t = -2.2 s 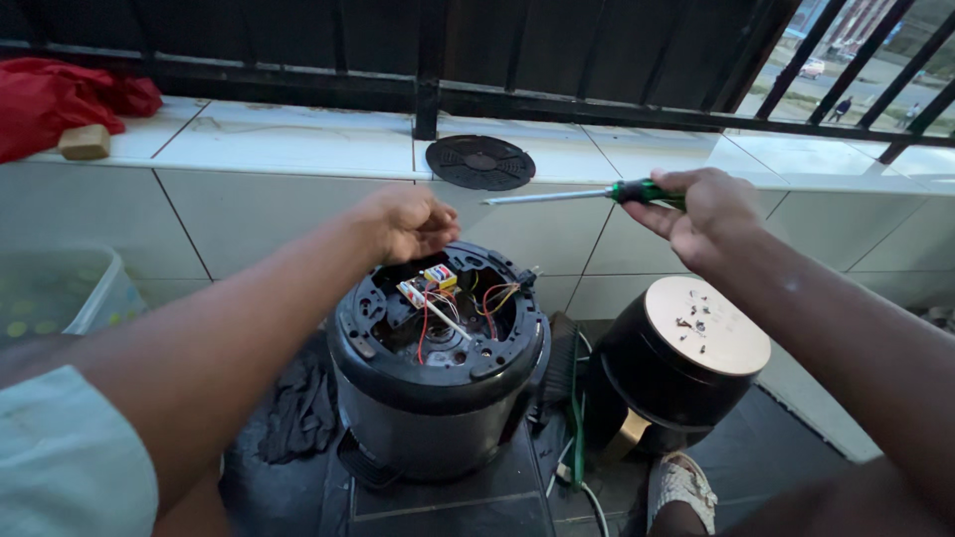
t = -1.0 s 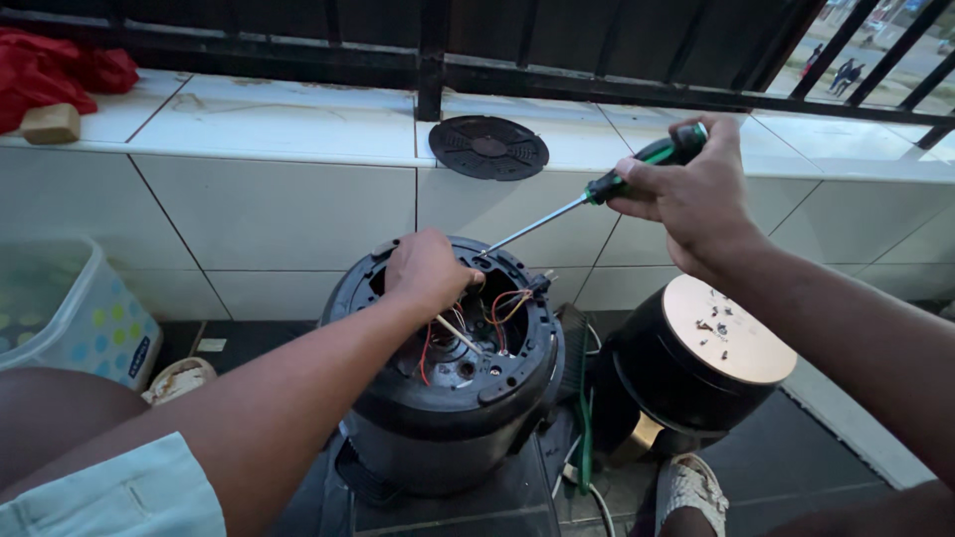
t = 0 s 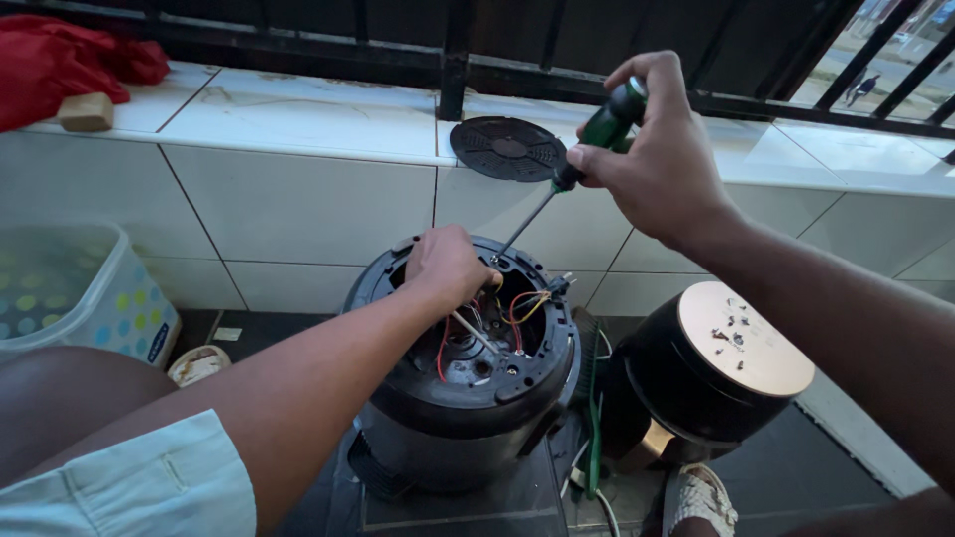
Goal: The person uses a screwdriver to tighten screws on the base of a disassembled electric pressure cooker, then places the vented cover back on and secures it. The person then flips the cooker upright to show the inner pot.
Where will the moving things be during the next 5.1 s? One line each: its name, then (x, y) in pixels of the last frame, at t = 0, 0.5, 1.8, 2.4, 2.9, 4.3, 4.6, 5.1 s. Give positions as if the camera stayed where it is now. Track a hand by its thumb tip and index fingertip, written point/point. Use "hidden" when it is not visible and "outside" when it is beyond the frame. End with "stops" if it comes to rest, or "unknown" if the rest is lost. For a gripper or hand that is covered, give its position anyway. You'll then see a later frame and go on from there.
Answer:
green and black screwdriver: (564, 179) (543, 176) (529, 164) (530, 169) (522, 168) (512, 177) stops
left hand: (500, 281)/(464, 268) (503, 281)/(466, 265) (497, 258)/(491, 256) (502, 267)/(491, 260) (495, 261)/(491, 255) (511, 249)/(493, 247) (516, 234)/(495, 228) (525, 207)/(499, 203)
right hand: (576, 148)/(616, 84) (552, 153)/(581, 76) (533, 145)/(541, 63) (508, 137)/(545, 83) (507, 143)/(552, 68) (496, 141)/(515, 76) (510, 133)/(505, 78) (516, 137)/(515, 74)

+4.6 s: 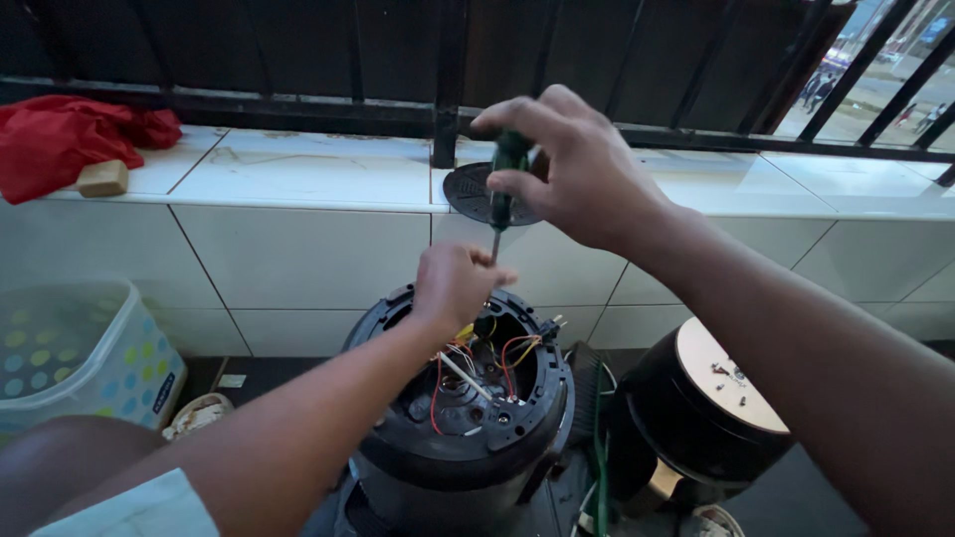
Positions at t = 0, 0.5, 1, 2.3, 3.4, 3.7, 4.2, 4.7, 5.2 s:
left hand: (511, 275)/(492, 269) (518, 249)/(494, 246) (531, 240)/(502, 226) (535, 225)/(521, 209) (532, 205)/(512, 197) (537, 221)/(505, 211) (519, 201)/(501, 188) (530, 206)/(507, 193) (535, 215)/(505, 202)
right hand: (497, 185)/(490, 134) (503, 189)/(500, 131) (502, 187)/(507, 131) (502, 159)/(501, 99) (523, 150)/(527, 131) (510, 190)/(537, 144) (515, 176)/(508, 106) (490, 175)/(489, 121) (516, 172)/(522, 130)

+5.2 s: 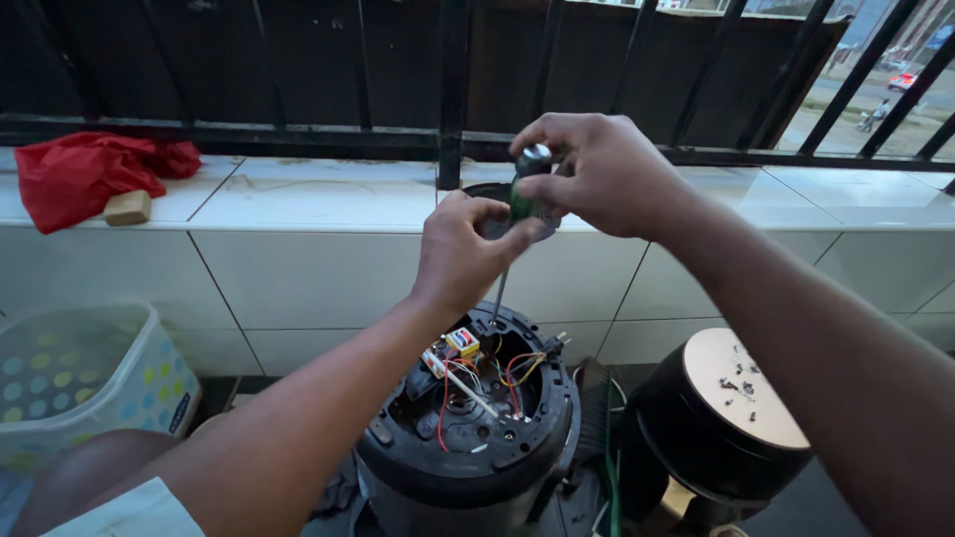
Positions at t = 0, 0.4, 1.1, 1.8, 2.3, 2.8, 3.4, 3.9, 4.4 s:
green and black screwdriver: (515, 234) (517, 244) (523, 237) (517, 243) (544, 243) (546, 238) (535, 239) (549, 239) (565, 194)
left hand: (537, 233)/(508, 221) (546, 252)/(519, 238) (539, 232)/(522, 215) (544, 239)/(525, 224) (474, 296)/(456, 289) (458, 322)/(433, 307) (438, 311)/(433, 311) (431, 313)/(429, 312) (438, 264)/(442, 264)
right hand: (516, 193)/(522, 152) (509, 192)/(528, 166) (516, 178)/(527, 131) (515, 196)/(542, 147) (540, 225)/(558, 163) (536, 190)/(603, 200) (532, 224)/(540, 173) (539, 206)/(620, 210) (616, 151)/(635, 168)

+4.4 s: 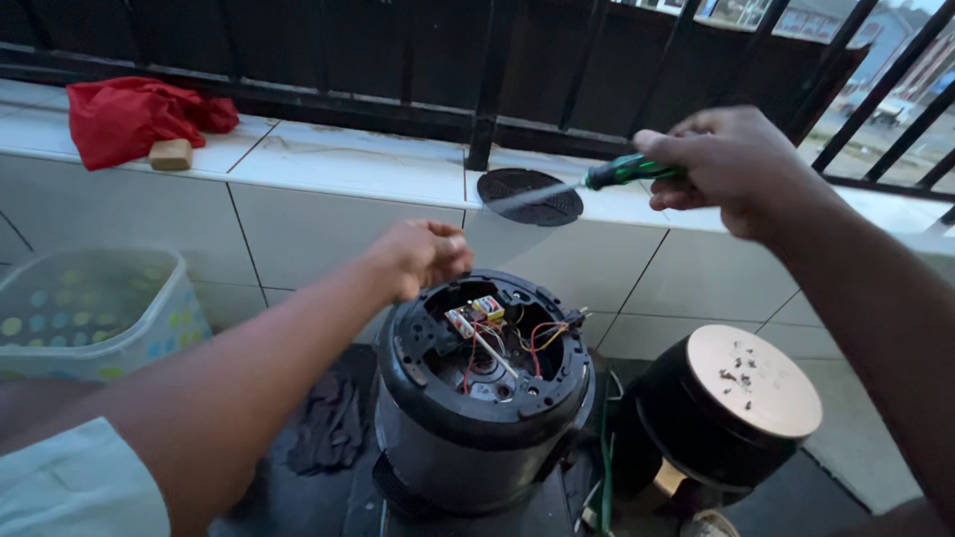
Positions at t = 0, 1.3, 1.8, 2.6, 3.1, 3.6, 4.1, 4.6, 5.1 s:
green and black screwdriver: (594, 179) (597, 208) (598, 206) (596, 205) (592, 212) (586, 228) (611, 249) (595, 267) (562, 270)
small metal screw: hidden (459, 217) (462, 215) (460, 212) (458, 221) (458, 215) (472, 239) (453, 288) (437, 311)
left hand: (457, 241)/(459, 242) (451, 220)/(460, 213) (452, 219)/(461, 214) (451, 215)/(459, 213) (449, 221)/(460, 218) (448, 213)/(458, 215) (395, 196)/(405, 234) (415, 303)/(410, 287) (406, 330)/(405, 313)
right hand: (649, 141)/(662, 160) (665, 174)/(662, 204) (669, 173)/(664, 203) (669, 174)/(662, 203) (657, 206)/(657, 191) (654, 230)/(645, 220) (680, 249)/(667, 240) (660, 255)/(648, 245) (619, 248)/(608, 238)

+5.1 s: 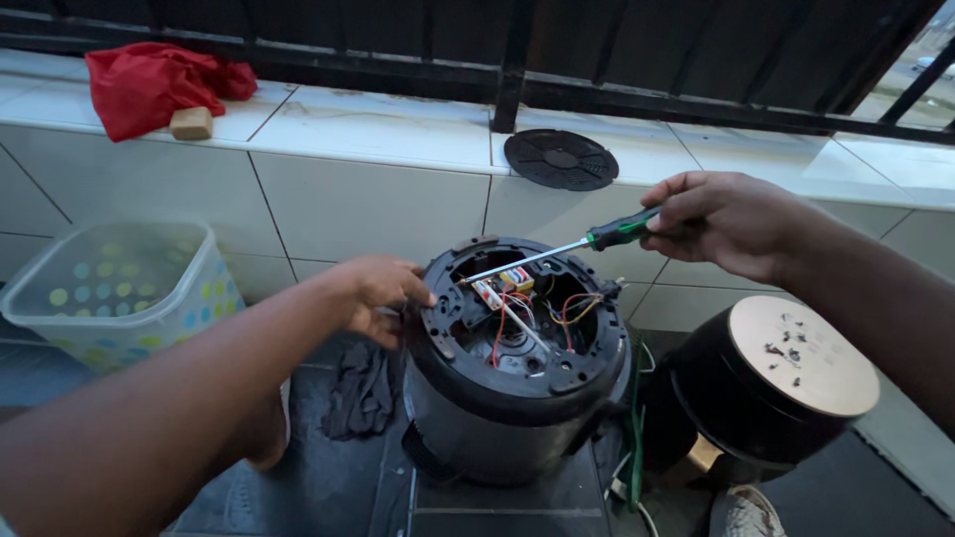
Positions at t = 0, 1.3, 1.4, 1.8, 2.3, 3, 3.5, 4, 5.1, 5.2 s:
green and black screwdriver: (594, 239) (513, 210) (512, 208) (499, 208) (486, 207) (480, 208) (478, 209) (478, 206) (478, 207) (470, 207)
small metal screw: (463, 282) (444, 296) (447, 297) (446, 301) (444, 302) (443, 301) (444, 299) hidden hidden hidden
left hand: (432, 300)/(431, 284) (441, 295)/(431, 283) (441, 295)/(429, 285) (444, 294)/(435, 298) (444, 294)/(438, 295) (446, 292)/(435, 300) (447, 285)/(441, 292) (453, 305)/(457, 262) (449, 292)/(451, 289) (452, 293)/(453, 288)
right hand: (658, 214)/(646, 203) (535, 180)/(545, 144) (531, 175)/(540, 140) (514, 170)/(520, 136) (495, 171)/(506, 136) (480, 175)/(496, 137) (461, 166)/(491, 128) (488, 175)/(492, 122) (463, 159)/(527, 144) (440, 214)/(425, 122)

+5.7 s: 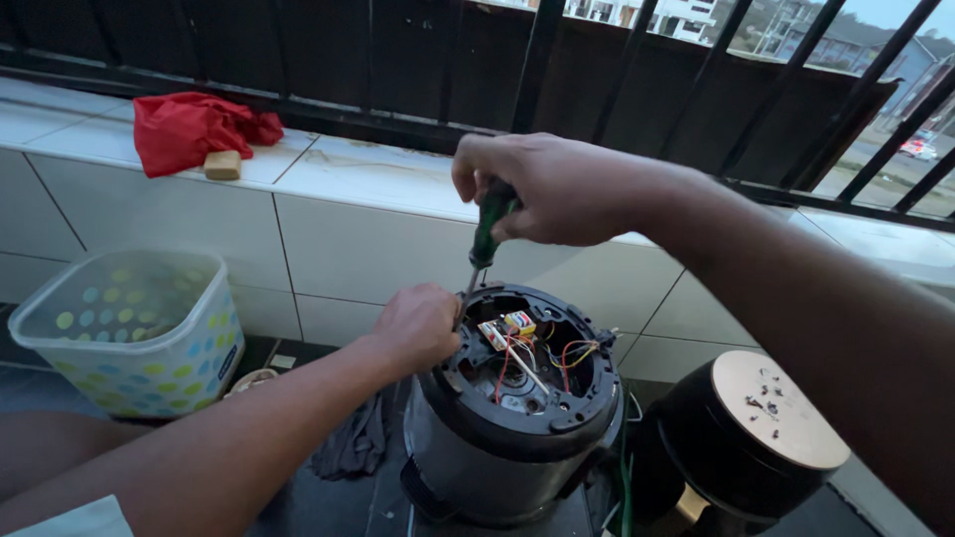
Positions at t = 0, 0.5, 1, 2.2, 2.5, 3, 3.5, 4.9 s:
green and black screwdriver: (482, 255) (489, 254) (485, 261) (486, 257) (491, 255) (488, 258) (513, 253) (497, 254)
right hand: (475, 243)/(455, 191) (492, 242)/(498, 211) (461, 237)/(530, 214) (466, 221)/(505, 211) (490, 249)/(480, 207) (497, 261)/(478, 209) (506, 228)/(560, 230) (486, 261)/(479, 185)

